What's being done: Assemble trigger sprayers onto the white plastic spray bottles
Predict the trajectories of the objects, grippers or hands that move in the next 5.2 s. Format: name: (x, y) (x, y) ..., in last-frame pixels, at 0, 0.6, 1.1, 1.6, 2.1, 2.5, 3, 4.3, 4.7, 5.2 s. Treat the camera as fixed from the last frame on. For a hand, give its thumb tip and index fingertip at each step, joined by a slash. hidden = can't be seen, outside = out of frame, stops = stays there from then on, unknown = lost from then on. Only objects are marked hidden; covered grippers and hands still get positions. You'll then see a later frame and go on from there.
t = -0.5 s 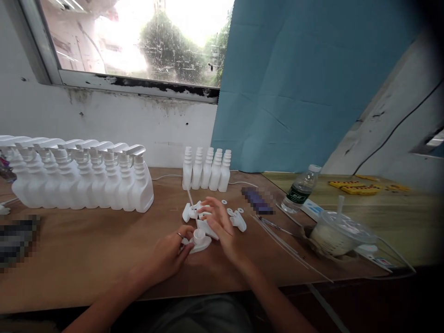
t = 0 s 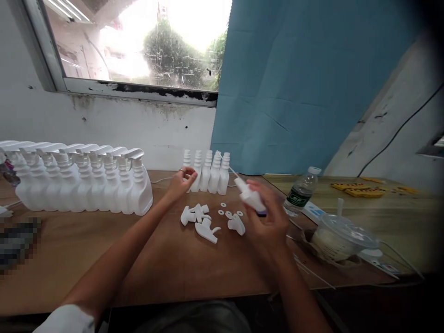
white trigger sprayer head: (251, 197) (310, 187) (296, 186) (247, 181) (196, 184) (200, 184) (201, 186) (199, 187) (197, 187) (191, 188)
white plastic spray bottle: (187, 170) (179, 173) (177, 181) (201, 215) (194, 231) (196, 232) (196, 234) (195, 234) (195, 235) (190, 237)
thin clear dip tube: (232, 171) (245, 181) (235, 182) hidden hidden hidden hidden hidden hidden hidden
left hand: (196, 176)/(193, 175) (178, 187)/(175, 175) (175, 189)/(177, 176) (196, 230)/(196, 208) (186, 217)/(187, 197) (192, 178)/(194, 177) (192, 182)/(195, 180) (191, 183)/(193, 181) (182, 196)/(181, 177) (181, 247)/(181, 231)
right hand: (247, 205)/(250, 189) (290, 193)/(306, 185) (278, 192)/(295, 183) (240, 196)/(243, 176) (200, 194)/(195, 193) (203, 196)/(196, 192) (199, 202)/(197, 187) (199, 201)/(193, 198) (195, 202)/(191, 195) (184, 207)/(181, 204)

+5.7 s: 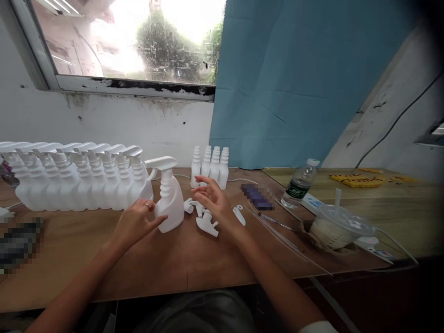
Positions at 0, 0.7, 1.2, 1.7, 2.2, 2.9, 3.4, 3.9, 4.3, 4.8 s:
white trigger sprayer head: (162, 165) (147, 153) stops
white plastic spray bottle: (169, 203) (153, 187) stops
white trigger sprayer head: (189, 205) (189, 205) (185, 201) (188, 236) (187, 243) (188, 244) (196, 246) (196, 248) (193, 250) (192, 251)
thin clear dip tube: hidden hidden hidden hidden hidden hidden (268, 225) (255, 194) (225, 202) (219, 200)
small white washer: hidden (221, 207) (220, 206) (210, 211) (191, 241) hidden hidden hidden hidden hidden
left hand: (164, 215)/(153, 214) (157, 201)/(143, 215) (182, 208)/(186, 199) (186, 239)/(190, 235) (185, 252)/(191, 234) (186, 254)/(193, 246) (187, 256)/(190, 244) (188, 257)/(194, 240) stops
right hand: (196, 194)/(195, 178) (236, 210)/(232, 211) (221, 204)/(222, 208) (210, 212)/(210, 213) (199, 248)/(190, 244) (196, 249)/(190, 248) (273, 228)/(272, 231) (261, 209)/(259, 206) (204, 208)/(203, 216) (204, 206)/(205, 225)

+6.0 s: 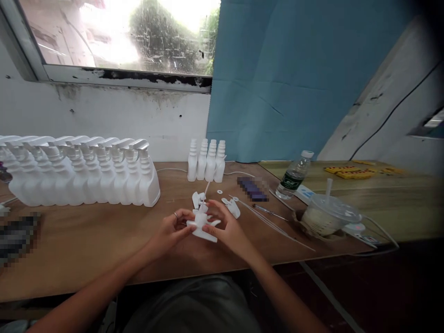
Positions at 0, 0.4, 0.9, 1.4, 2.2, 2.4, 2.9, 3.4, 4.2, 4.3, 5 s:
white trigger sprayer head: (203, 227) (230, 225) (284, 216) (278, 218) (247, 160) (201, 146) (183, 152) stops
white plastic spray bottle: (192, 162) (194, 161) (191, 161) (183, 174) (193, 183) (187, 186) (184, 191) (181, 193) stops
thin clear dip tube: (207, 190) (225, 176) (241, 170) (231, 197) (221, 172) hidden hidden hidden hidden hidden hidden
left hand: (196, 230)/(195, 222) (202, 175)/(197, 169) (193, 174)/(188, 163) (182, 180)/(183, 168) (185, 195)/(192, 180) (180, 196)/(187, 183) (181, 195)/(185, 182) (184, 151)/(184, 148) (184, 153)/(181, 152) stops
right hand: (204, 226)/(208, 205) (231, 224)/(233, 213) (278, 215)/(289, 203) (271, 222)/(280, 204) (242, 170)/(263, 143) (200, 154)/(201, 139) (181, 157)/(179, 145) (182, 160)/(182, 156) (180, 164)/(186, 158) (179, 164)/(185, 158) (179, 163)/(182, 160)

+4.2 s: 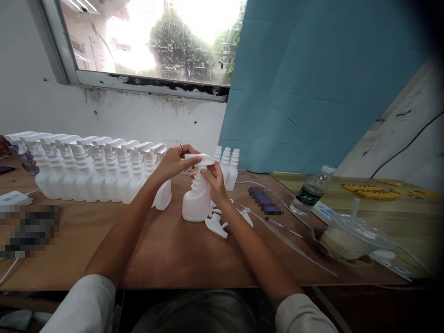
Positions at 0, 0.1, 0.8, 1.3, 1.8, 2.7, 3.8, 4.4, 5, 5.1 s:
white trigger sprayer head: (201, 161) (200, 161) (200, 161) (200, 161) (194, 160) (177, 154) stops
white plastic spray bottle: (196, 199) (196, 200) (197, 200) (196, 200) (195, 198) (175, 189) stops
white trigger sprayer head: (216, 226) (216, 226) (216, 226) (216, 226) (216, 226) (216, 226) (197, 235) (200, 240) (199, 245) (199, 245)
small white washer: (237, 210) (237, 210) (237, 210) (237, 210) (237, 210) (237, 210) (237, 210) (235, 208) (200, 241) hidden
left hand: (204, 160)/(200, 159) (204, 160)/(200, 159) (203, 159)/(199, 159) (192, 154)/(197, 155) (182, 221)/(183, 220) (185, 243)/(185, 245) (187, 240)/(193, 227) (192, 245)/(198, 235) (193, 251)/(198, 234) (193, 251)/(199, 238)
right hand: (198, 170)/(203, 165) (197, 170)/(202, 164) (198, 169)/(199, 166) (186, 169)/(192, 164) (181, 173)/(191, 167) (184, 181)/(186, 175) (243, 214)/(239, 213) (237, 208)/(235, 209) (209, 248)/(198, 242) (207, 249)/(200, 242)

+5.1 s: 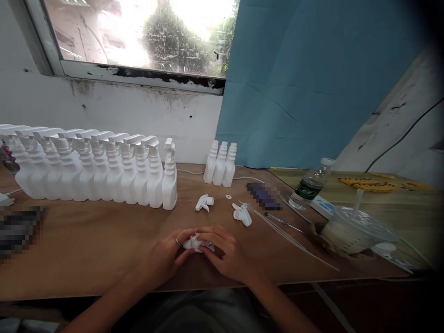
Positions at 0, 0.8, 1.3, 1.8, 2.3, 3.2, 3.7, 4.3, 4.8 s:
white trigger sprayer head: (196, 243) (200, 244) (193, 233) stops
thin clear dip tube: hidden hidden (259, 214) (259, 214) (249, 210) (222, 199) (211, 195) (207, 194) (213, 199)
left hand: (189, 250)/(196, 235) (188, 250)/(199, 244) (183, 240)/(188, 225) (188, 243)/(189, 223) (187, 243)/(191, 226) (186, 244)/(190, 236) (186, 241)/(189, 229) stops
right hand: (204, 247)/(196, 240) (203, 245)/(197, 239) (269, 217)/(266, 220) (269, 214)/(267, 217) (231, 198)/(230, 195) (226, 176)/(224, 171) (196, 212)/(200, 219) (190, 221)/(196, 228) (189, 227)/(194, 232)

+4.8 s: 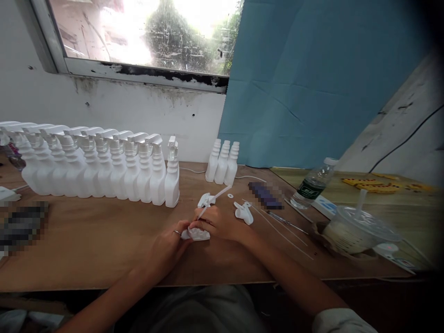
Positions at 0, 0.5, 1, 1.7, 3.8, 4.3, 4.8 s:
white trigger sprayer head: (196, 233) (197, 233) (196, 233) (257, 207) (345, 197) (222, 156) (212, 155)
white plastic spray bottle: (212, 163) (212, 163) (212, 163) (212, 163) (227, 194) (210, 201) (206, 201)
thin clear dip tube: (215, 197) (205, 192) (198, 220) (242, 185) (283, 197) hidden hidden
left hand: (188, 238)/(191, 228) (188, 238)/(191, 227) (189, 238)/(190, 233) (237, 197)/(230, 191) (205, 200)/(217, 188) (201, 212)/(204, 197) (215, 153)/(212, 150)
right hand: (192, 224)/(196, 229) (190, 220)/(195, 226) (189, 224)/(197, 232) (255, 214)/(260, 212) (342, 209)/(371, 195) (231, 159)/(225, 152) (216, 159)/(215, 153)

